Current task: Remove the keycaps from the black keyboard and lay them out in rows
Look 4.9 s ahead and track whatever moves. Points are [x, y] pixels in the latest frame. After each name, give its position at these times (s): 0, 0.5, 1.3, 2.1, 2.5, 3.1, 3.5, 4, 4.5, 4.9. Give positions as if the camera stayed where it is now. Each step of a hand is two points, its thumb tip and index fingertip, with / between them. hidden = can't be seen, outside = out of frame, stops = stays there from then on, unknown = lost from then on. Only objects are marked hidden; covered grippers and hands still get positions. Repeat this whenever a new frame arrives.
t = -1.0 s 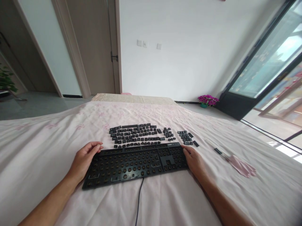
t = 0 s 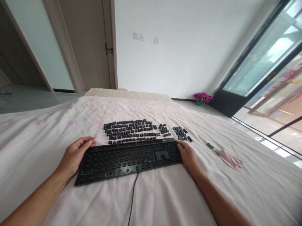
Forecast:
small black keycap: [165, 135] [165, 135] [165, 135] [165, 135] [165, 135] [165, 135] [164, 135] [162, 138] [161, 139] [159, 139]
right hand: [179, 145]/[175, 141] [179, 145]/[176, 141] [179, 144]/[175, 141] [180, 144]/[176, 140] [183, 143]/[181, 140] [166, 134]/[165, 134] [165, 134]/[164, 135] [164, 138]/[162, 139] [163, 140]/[160, 140] [161, 138]/[158, 140]

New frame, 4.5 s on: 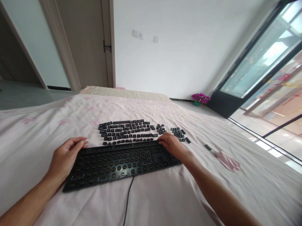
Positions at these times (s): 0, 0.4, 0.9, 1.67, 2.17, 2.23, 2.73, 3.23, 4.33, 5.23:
small black keycap: [159, 141] [157, 140] [156, 140] [151, 141] [150, 141] [150, 141] [151, 144] [153, 146] stops
right hand: [161, 141]/[157, 141] [159, 140]/[156, 141] [157, 141]/[155, 141] [153, 142]/[150, 141] [155, 143]/[150, 142] [156, 144]/[150, 141] [155, 148]/[149, 142] [168, 135]/[162, 132] [164, 135]/[162, 135] [160, 134]/[159, 132]

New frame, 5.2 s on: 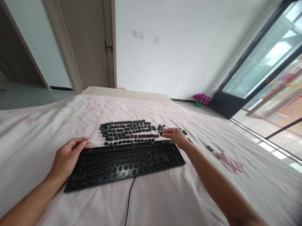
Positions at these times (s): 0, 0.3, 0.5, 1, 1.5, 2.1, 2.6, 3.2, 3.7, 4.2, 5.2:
small black keycap: [161, 134] [159, 136] [156, 140] [155, 142] stops
right hand: [162, 135]/[160, 133] [159, 138]/[158, 136] [159, 141]/[157, 139] [157, 142]/[156, 144] [158, 144]/[158, 146] [158, 144]/[157, 146] [158, 142]/[156, 143] [159, 145]/[157, 146] [162, 149]/[154, 143] [163, 150]/[153, 142] [157, 142]/[154, 143]

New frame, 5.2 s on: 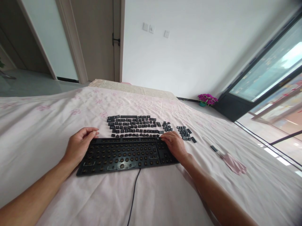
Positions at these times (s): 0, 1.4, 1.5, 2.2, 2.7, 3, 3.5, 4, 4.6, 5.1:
right hand: [163, 138]/[160, 138] [163, 138]/[159, 138] [163, 138]/[159, 139] [168, 147]/[157, 138] [165, 141]/[159, 138] [164, 139]/[160, 139] [165, 137]/[162, 137] [163, 137]/[161, 137] stops

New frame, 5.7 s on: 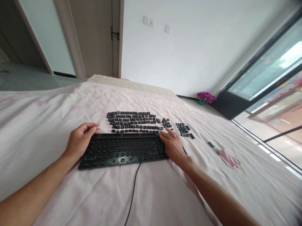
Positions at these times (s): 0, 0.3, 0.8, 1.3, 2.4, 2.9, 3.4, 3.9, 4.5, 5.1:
small black keycap: hidden hidden [173, 129] [172, 128] [173, 128] [169, 128] [166, 130] [164, 133] stops
right hand: [169, 145]/[157, 134] [175, 136]/[166, 128] [176, 129]/[173, 130] [173, 128]/[172, 128] [174, 129]/[172, 128] [170, 129]/[169, 129] [167, 131]/[166, 131] [166, 133]/[164, 134] [165, 133]/[165, 136] [167, 138]/[163, 136]

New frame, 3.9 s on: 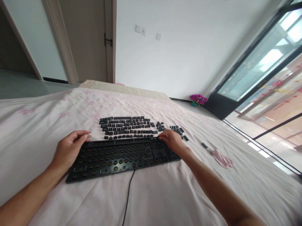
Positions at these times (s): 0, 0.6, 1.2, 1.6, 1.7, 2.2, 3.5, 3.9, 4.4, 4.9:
small black keycap: hidden hidden hidden hidden hidden [159, 130] [159, 130] [160, 131] [160, 131] [161, 138]
left hand: [89, 135]/[89, 133] [89, 135]/[90, 133] [89, 135]/[90, 133] [89, 135]/[90, 133] [89, 135]/[89, 133] [92, 135]/[91, 128] [92, 135]/[91, 129] [93, 135]/[93, 131] [94, 136]/[95, 132] [95, 137]/[96, 133]
right hand: [160, 137]/[158, 138] [158, 137]/[159, 140] [161, 142]/[157, 140] [164, 146]/[156, 138] [165, 146]/[156, 138] [171, 137]/[168, 131] [160, 130]/[161, 131] [161, 131]/[161, 132] [161, 131]/[161, 132] [163, 138]/[160, 137]

